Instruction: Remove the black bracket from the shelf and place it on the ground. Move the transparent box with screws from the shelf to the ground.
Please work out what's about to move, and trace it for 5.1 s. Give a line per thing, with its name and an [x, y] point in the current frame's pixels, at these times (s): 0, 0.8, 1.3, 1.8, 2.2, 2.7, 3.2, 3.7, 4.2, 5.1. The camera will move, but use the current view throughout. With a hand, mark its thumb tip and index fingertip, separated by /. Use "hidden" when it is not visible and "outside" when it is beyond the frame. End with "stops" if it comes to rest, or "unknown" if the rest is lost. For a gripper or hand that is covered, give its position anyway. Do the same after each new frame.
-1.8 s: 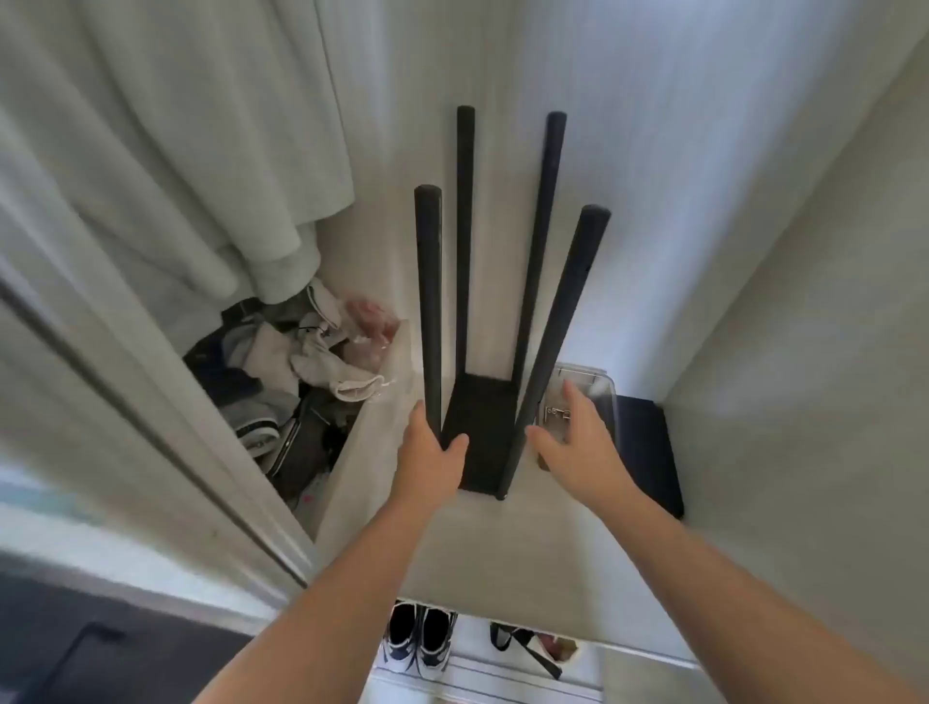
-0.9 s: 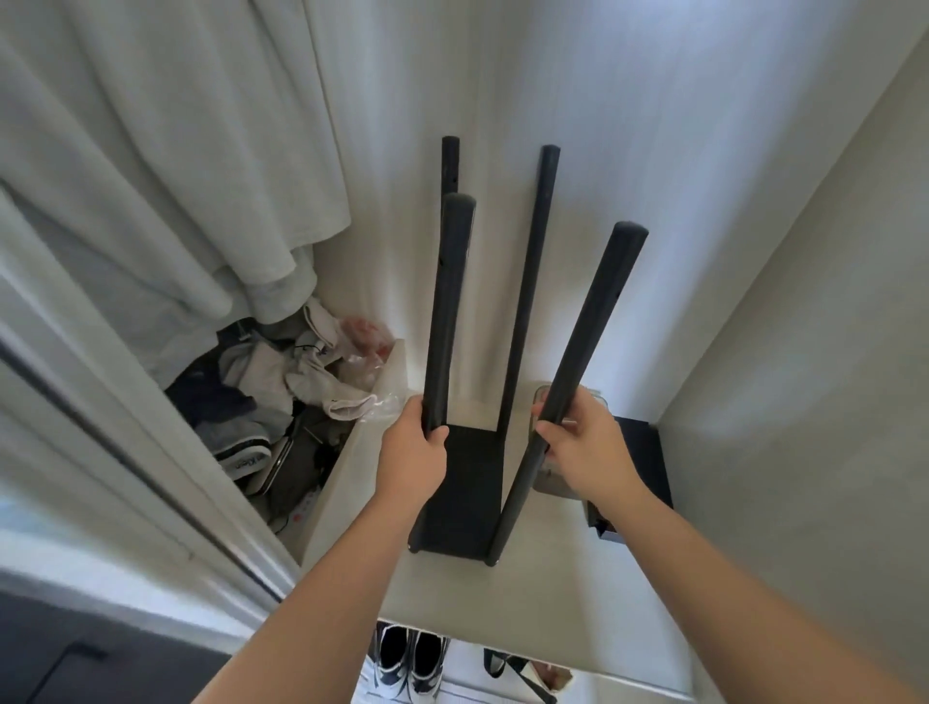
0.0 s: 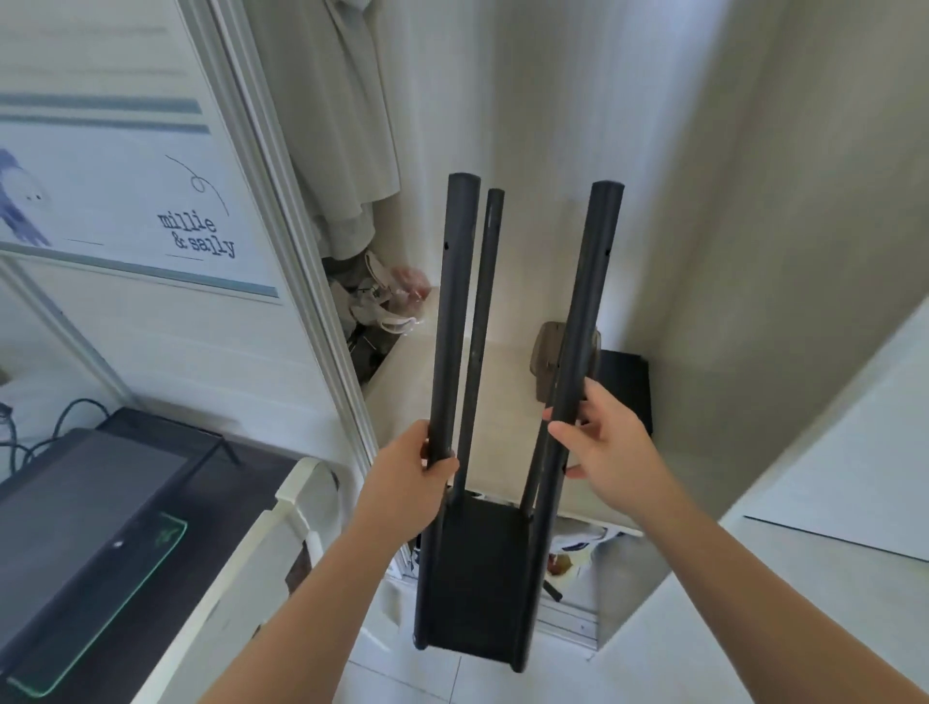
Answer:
black four-post bracket: [479, 559] outside outside outside outside outside outside outside outside outside
left hand: [454, 454]/[447, 444] outside outside unknown
right hand: [551, 422]/[549, 387] outside outside unknown

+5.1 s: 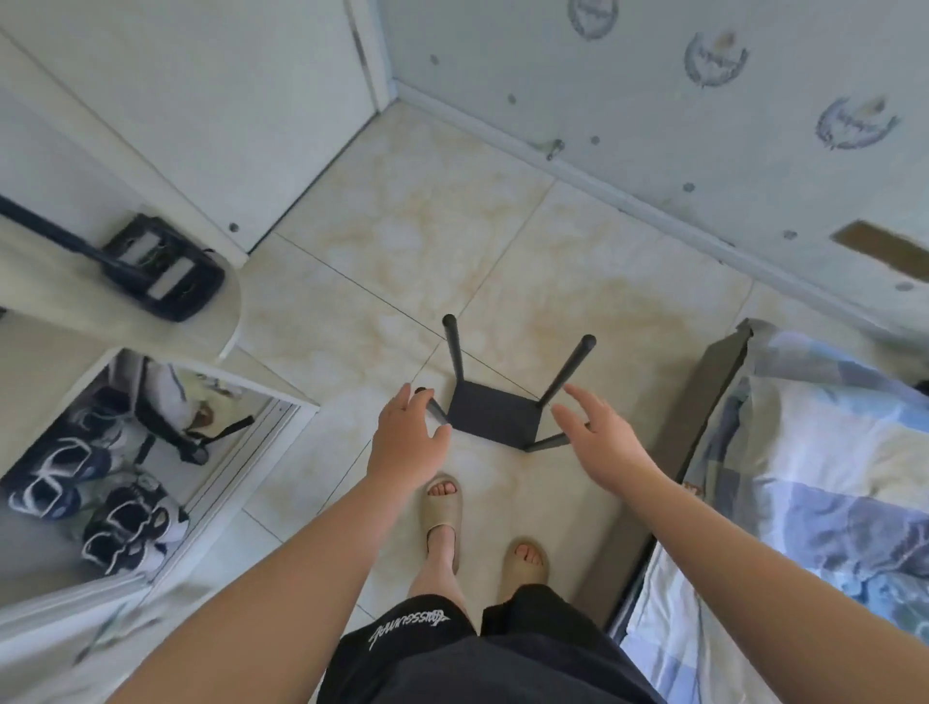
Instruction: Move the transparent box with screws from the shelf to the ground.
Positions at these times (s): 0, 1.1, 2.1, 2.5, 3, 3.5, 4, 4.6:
transparent box with screws: outside outside outside outside outside outside [20, 484] [401, 546]
left hand: [444, 422]/[430, 387] outside outside outside outside outside outside [312, 508]/[318, 483]
right hand: [556, 401]/[564, 380] outside outside outside outside outside [34, 409]/[68, 395] [488, 575]/[483, 564]

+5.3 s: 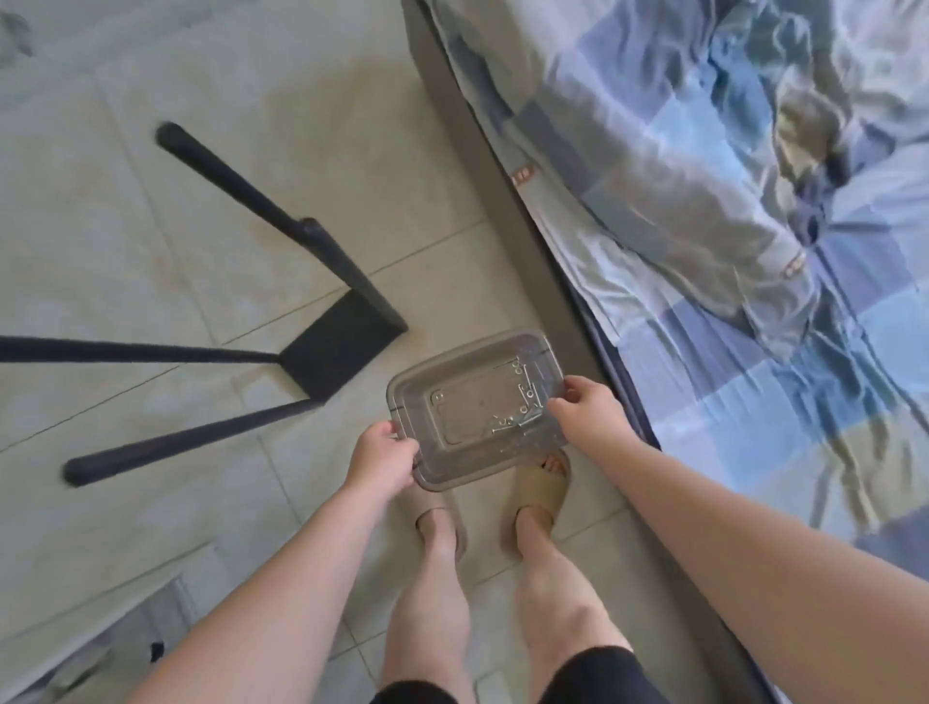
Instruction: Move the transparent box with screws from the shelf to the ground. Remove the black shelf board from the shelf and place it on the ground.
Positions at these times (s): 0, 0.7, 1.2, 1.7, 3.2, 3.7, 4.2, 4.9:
transparent box with screws: [476, 408] [461, 346] stops
left hand: [411, 451]/[417, 432] [428, 369]/[431, 360] [442, 395]/[424, 374] [385, 603]/[330, 501] unknown
right hand: [554, 404]/[551, 405] [495, 351]/[503, 341] [519, 382]/[530, 349] [541, 530]/[525, 401] unknown

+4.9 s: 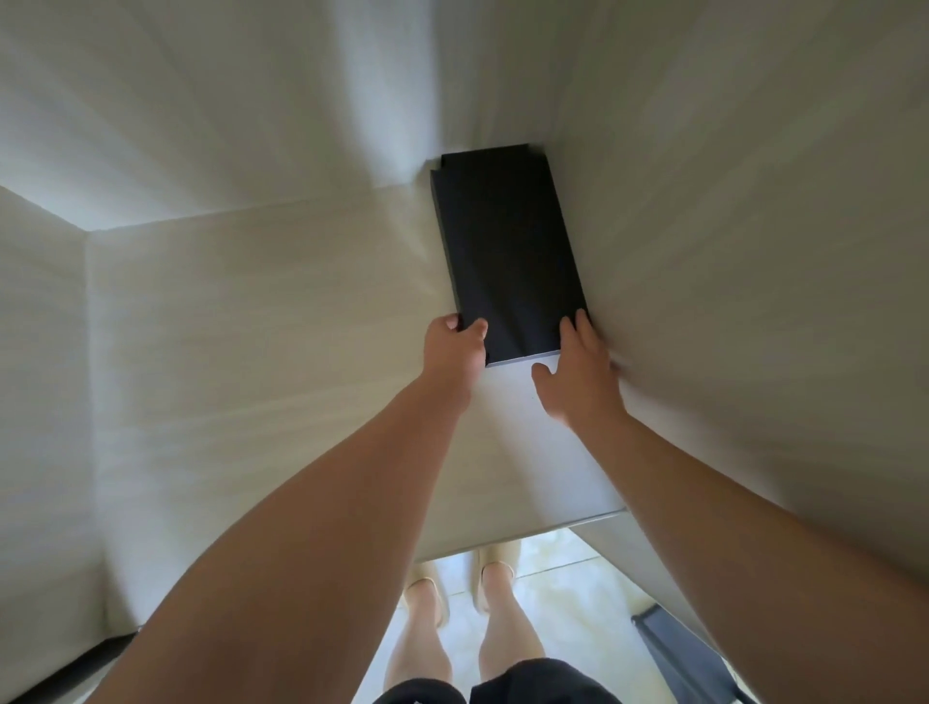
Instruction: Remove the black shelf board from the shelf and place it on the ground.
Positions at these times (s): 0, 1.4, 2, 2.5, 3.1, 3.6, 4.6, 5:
black shelf board: [507, 253] [457, 577] outside outside outside [560, 694] [603, 669] [607, 678]
left hand: [479, 328]/[462, 337] outside/[400, 673] outside outside outside outside outside outside/[615, 702]
right hand: [540, 360]/[571, 314] [539, 664]/[538, 604] outside outside outside outside outside/[627, 691] outside

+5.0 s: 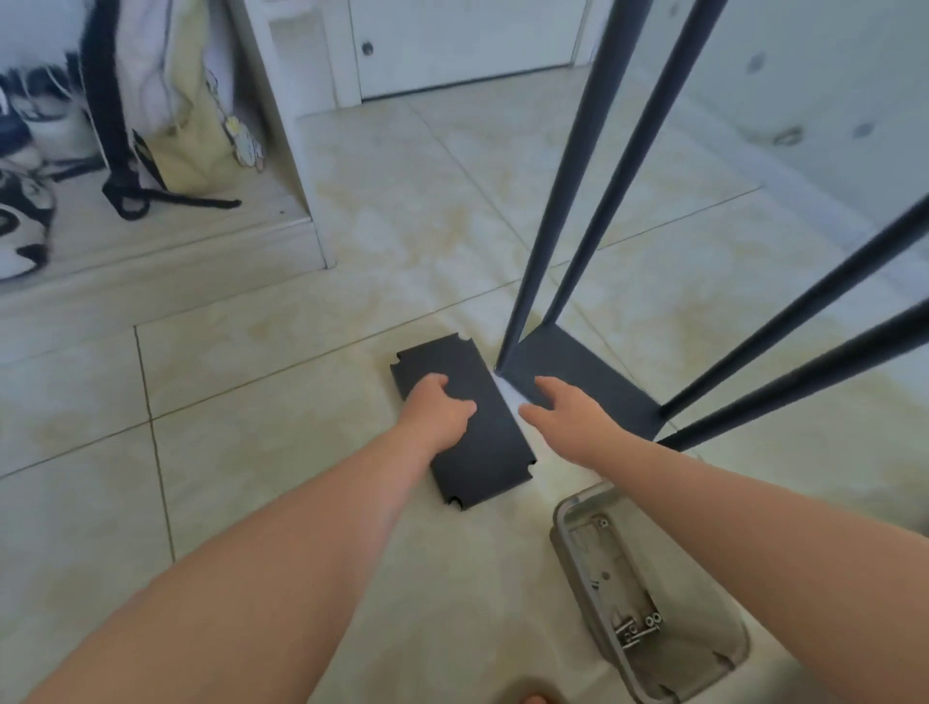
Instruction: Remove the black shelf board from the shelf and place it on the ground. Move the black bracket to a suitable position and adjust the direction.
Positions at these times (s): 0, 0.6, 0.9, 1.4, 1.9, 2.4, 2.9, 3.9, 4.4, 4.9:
black four-post bracket: [588, 377] [588, 377] [584, 390] [613, 368] [529, 312] [288, 495] [242, 526] [222, 525] [252, 514] [252, 514]
left hand: [474, 403]/[442, 375] [671, 145]/[570, 78] [665, 49]/outside outside unknown
right hand: [523, 400]/[539, 370] outside outside outside unknown

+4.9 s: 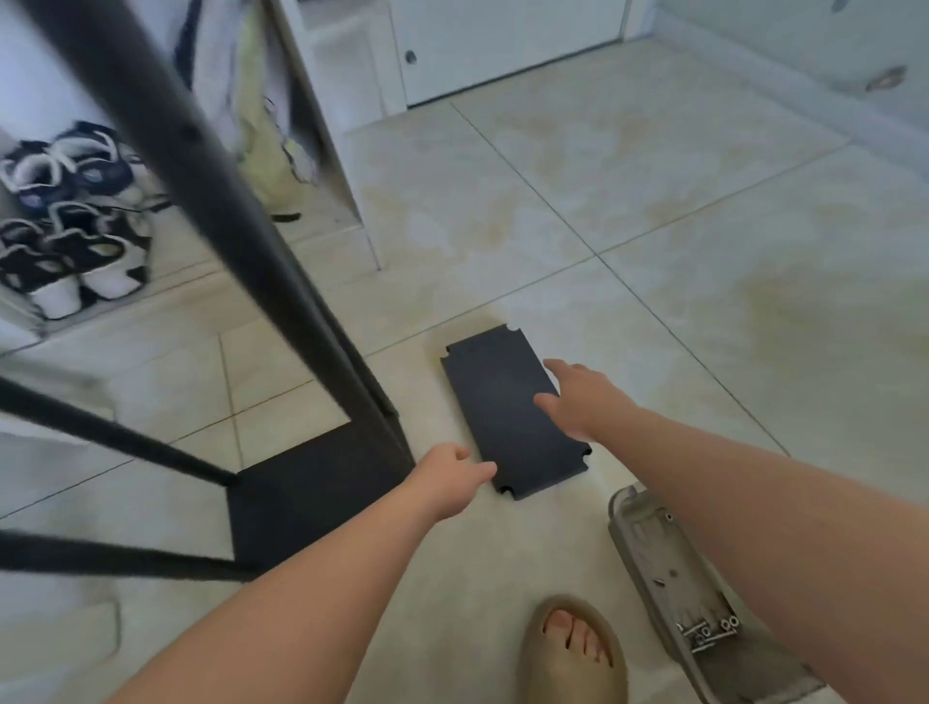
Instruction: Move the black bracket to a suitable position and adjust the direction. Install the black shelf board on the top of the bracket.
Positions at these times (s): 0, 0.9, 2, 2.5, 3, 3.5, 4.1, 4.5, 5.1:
black four-post bracket: [305, 494] [305, 494] [305, 494] [305, 494] [305, 494] [305, 494] [305, 494] [305, 494] [296, 512]
black shelf board: [514, 409] [551, 349] hidden hidden outside hidden hidden hidden hidden
left hand: [496, 463]/[480, 460] [513, 393]/[513, 371] unknown
right hand: [540, 389]/[546, 353] [601, 354]/[600, 364] unknown

